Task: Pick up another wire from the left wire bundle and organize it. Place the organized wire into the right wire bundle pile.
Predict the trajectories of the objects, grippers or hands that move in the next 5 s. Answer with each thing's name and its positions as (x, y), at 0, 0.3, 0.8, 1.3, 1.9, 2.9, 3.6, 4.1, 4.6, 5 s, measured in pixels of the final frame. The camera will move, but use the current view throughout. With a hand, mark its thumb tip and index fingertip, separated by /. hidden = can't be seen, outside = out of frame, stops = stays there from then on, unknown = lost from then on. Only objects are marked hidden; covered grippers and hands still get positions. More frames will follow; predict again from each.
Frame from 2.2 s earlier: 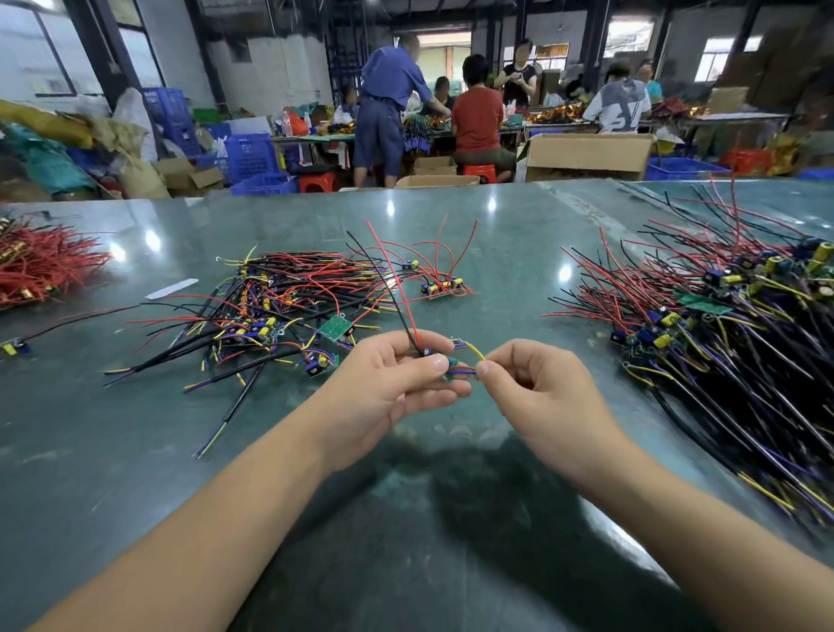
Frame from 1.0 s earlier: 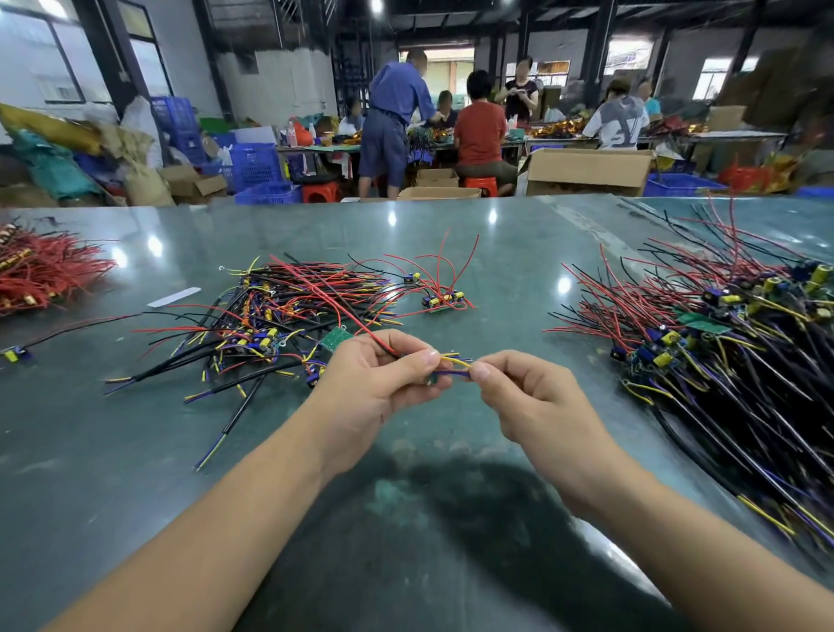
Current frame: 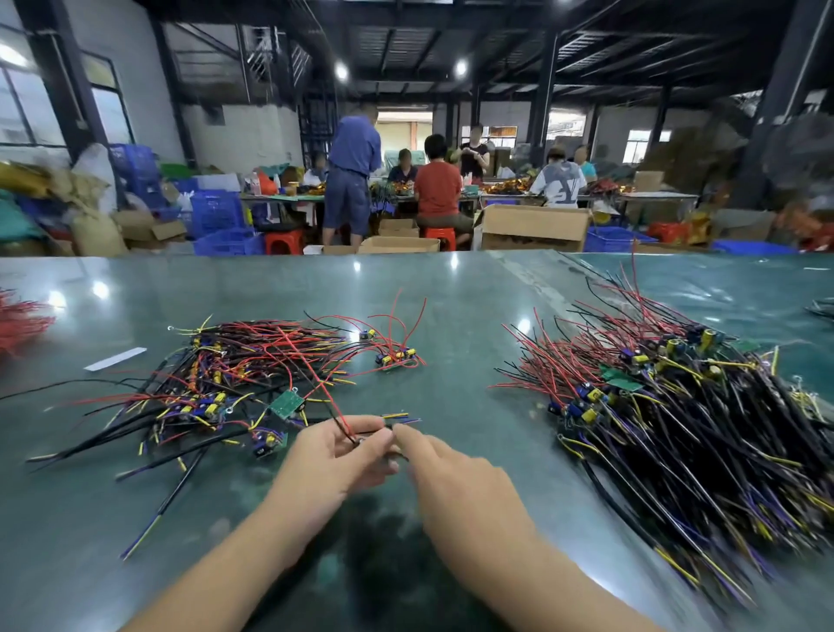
small circuit board with wires: (388, 450) (565, 331) hidden hidden hidden hidden hidden hidden hidden hidden
small circuit board with wires: (291, 399) (291, 399) (291, 399) (285, 389) (394, 437) (415, 449) (431, 442) (450, 422) (468, 400) (408, 444)
small circuit board with wires: (283, 409) (283, 409) (283, 409) (278, 402) (381, 431) (395, 444) (303, 391) (254, 413) (247, 434) (247, 434)
left hand: (391, 438)/(391, 430) (358, 431)/(363, 402) (307, 424)/(297, 390) (298, 391)/(295, 367) (421, 456)/(373, 385) (402, 446)/(410, 431) (309, 393)/(310, 381) (270, 391)/(275, 379) (379, 424)/(377, 408) (377, 410)/(384, 470)
right hand: (407, 483)/(384, 420) (608, 362)/(591, 349) (454, 473)/(445, 444) (403, 484)/(384, 477) (401, 445)/(399, 407) (404, 458)/(401, 449) (432, 439)/(427, 428) (450, 420)/(445, 415) (471, 400)/(467, 393) (401, 454)/(402, 439)

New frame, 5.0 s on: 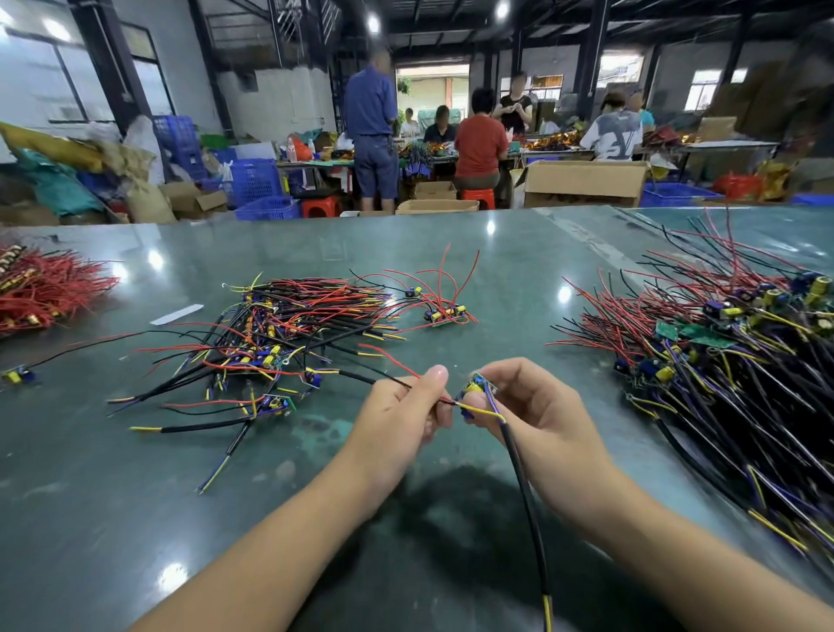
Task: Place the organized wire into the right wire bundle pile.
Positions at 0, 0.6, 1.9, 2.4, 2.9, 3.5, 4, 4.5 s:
small circuit board with wires: (474, 394) (486, 384) (464, 387) (457, 400) (448, 403) (412, 389) (433, 394) (461, 383)
left hand: (439, 360)/(449, 419) (460, 373)/(476, 383) (447, 374)/(462, 371) (463, 389)/(473, 390) (457, 390)/(470, 393) (422, 368)/(434, 371) (432, 365)/(451, 380) (325, 330)/(395, 371)
right hand: (470, 403)/(469, 388) (498, 382)/(492, 374) (503, 372)/(487, 382) (482, 389)/(469, 396) (479, 413)/(480, 415) (567, 333)/(531, 353) (493, 376)/(486, 347) (508, 382)/(507, 399)

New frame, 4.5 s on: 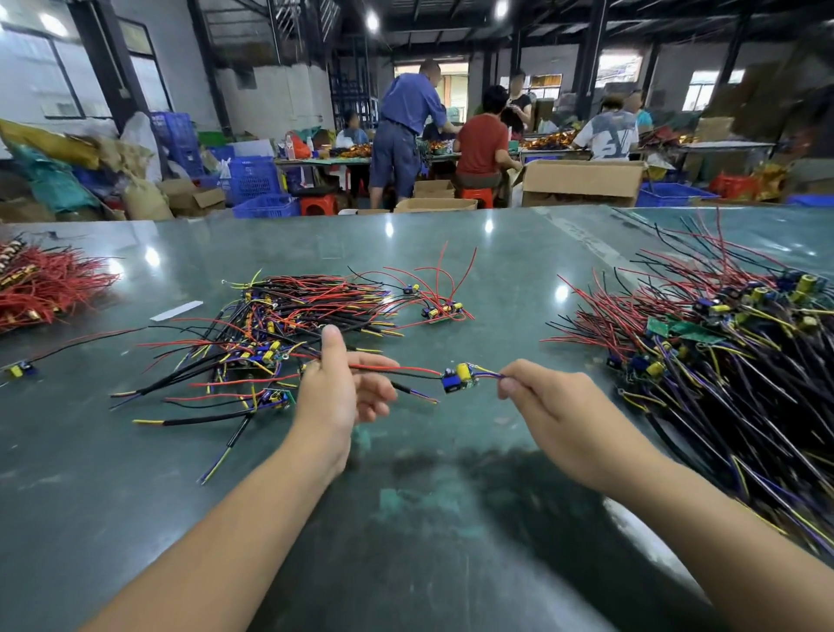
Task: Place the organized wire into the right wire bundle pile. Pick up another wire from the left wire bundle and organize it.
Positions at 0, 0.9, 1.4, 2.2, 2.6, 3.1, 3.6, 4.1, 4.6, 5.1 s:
small circuit board with wires: (307, 369) (302, 363) (301, 347) (466, 368) (475, 381) (461, 399) (455, 409) (453, 395) (469, 382) (451, 386)
left hand: (324, 326)/(393, 367) (330, 380)/(350, 339) (329, 336)/(339, 326) (453, 380)/(439, 379) (462, 399)/(442, 397) (456, 376)/(463, 381) (455, 387)/(465, 395) (452, 379)/(457, 373) (473, 387)/(465, 368) (450, 375)/(451, 372)
right hand: (503, 377)/(502, 394) (688, 347)/(692, 305) (508, 399)/(491, 375) (490, 358)/(474, 354) (500, 361)/(487, 361) (486, 376)/(473, 379) (474, 389)/(468, 382) (485, 391)/(480, 382) (506, 371)/(503, 367) (481, 384)/(485, 378)

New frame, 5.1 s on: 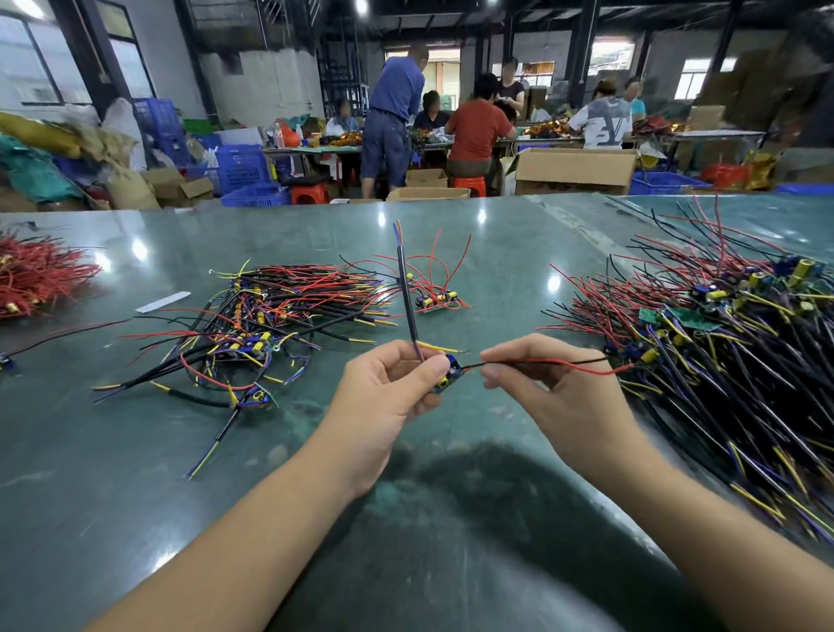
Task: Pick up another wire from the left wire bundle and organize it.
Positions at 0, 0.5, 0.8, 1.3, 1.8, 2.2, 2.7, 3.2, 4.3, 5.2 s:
small circuit board with wires: (447, 373) (458, 376) (431, 366) (440, 375) (426, 365) (397, 362) (446, 409) (443, 397) (485, 359) (481, 362)
left hand: (446, 362)/(446, 359) (459, 373)/(464, 367) (429, 354)/(437, 353) (439, 361)/(444, 362) (444, 360)/(433, 353) (414, 350)/(404, 348) (472, 395)/(468, 385) (453, 352)/(478, 355) (450, 354)/(455, 338) (431, 360)/(438, 344)
right hand: (477, 371)/(481, 365) (489, 380)/(492, 389) (496, 371)/(489, 365) (483, 370)/(475, 378) (457, 377)/(457, 388) (564, 317)/(538, 336) (482, 343)/(455, 366) (449, 381)/(424, 374) (492, 362)/(485, 350) (495, 370)/(485, 354)

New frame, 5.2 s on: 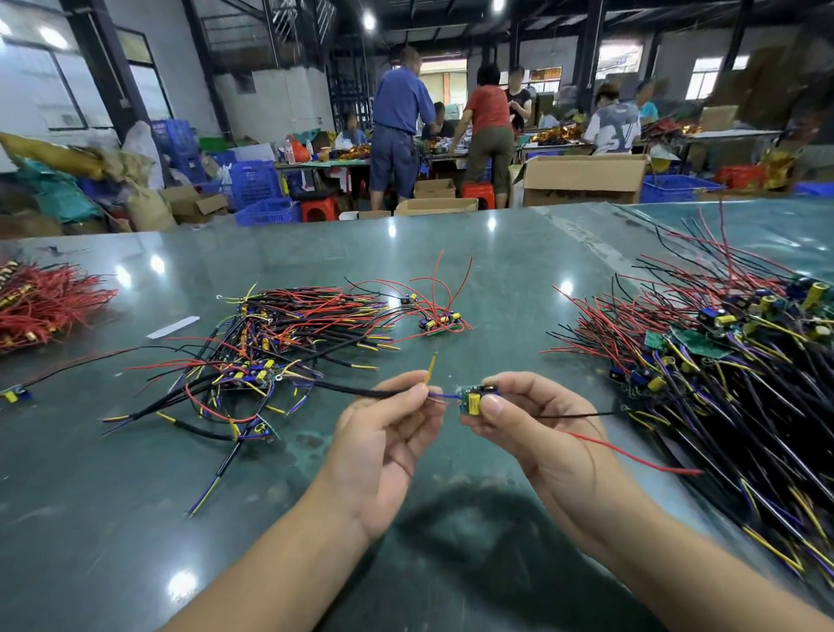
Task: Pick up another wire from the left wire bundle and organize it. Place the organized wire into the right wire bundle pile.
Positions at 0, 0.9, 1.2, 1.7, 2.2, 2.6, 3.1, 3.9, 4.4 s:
small circuit board with wires: (477, 400) (495, 416) (493, 410) (718, 220) (689, 292) hidden hidden hidden hidden
small circuit board with wires: (258, 427) (258, 427) (258, 427) (258, 427) (258, 427) hidden hidden (438, 419) (436, 436)
small circuit board with wires: (254, 434) (254, 434) (254, 434) (254, 434) (254, 434) hidden hidden (424, 424) (421, 444)
left hand: (427, 398)/(434, 382) (459, 429)/(460, 410) (468, 418)/(451, 403) (326, 359)/(360, 352) (329, 376)/(339, 361) (281, 405)/(270, 382) (268, 383)/(295, 354) (409, 421)/(422, 385) (423, 438)/(435, 418)
right hand: (490, 411)/(481, 392) (491, 400)/(480, 412) (489, 396)/(477, 399) (707, 224)/(696, 206) (684, 304)/(684, 294) (529, 363)/(522, 345) (463, 445)/(438, 440) (441, 437)/(423, 420) (457, 445)/(429, 406)

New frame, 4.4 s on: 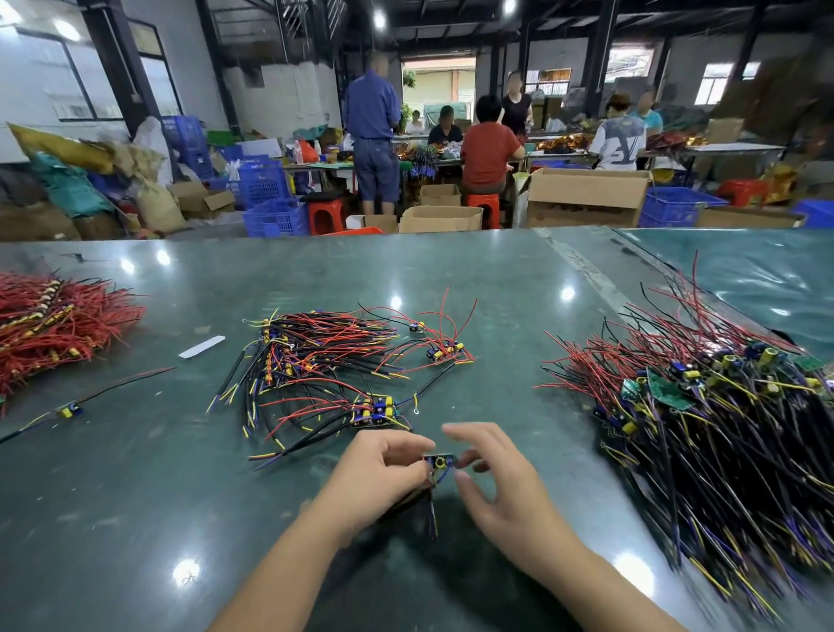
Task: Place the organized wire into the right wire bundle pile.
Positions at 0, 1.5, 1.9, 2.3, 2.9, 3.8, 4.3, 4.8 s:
small circuit board with wires: (440, 463) (496, 420) (450, 454) (444, 443) (455, 442) (419, 437) (430, 441) (436, 453)
small circuit board with wires: (429, 474) (421, 492) stops
left hand: (430, 469)/(441, 451) (397, 418)/(421, 397) (437, 434)/(464, 440) (416, 414)/(444, 406) (337, 396)/(370, 391) (410, 411)/(427, 424) (429, 421)/(437, 429) (444, 440)/(440, 436)
right hand: (459, 477)/(437, 445) (513, 419)/(525, 432) (459, 449)/(469, 460) (470, 443)/(485, 451) (479, 443)/(495, 459) (468, 443)/(469, 445) (458, 451)/(458, 443) (471, 447)/(471, 445)

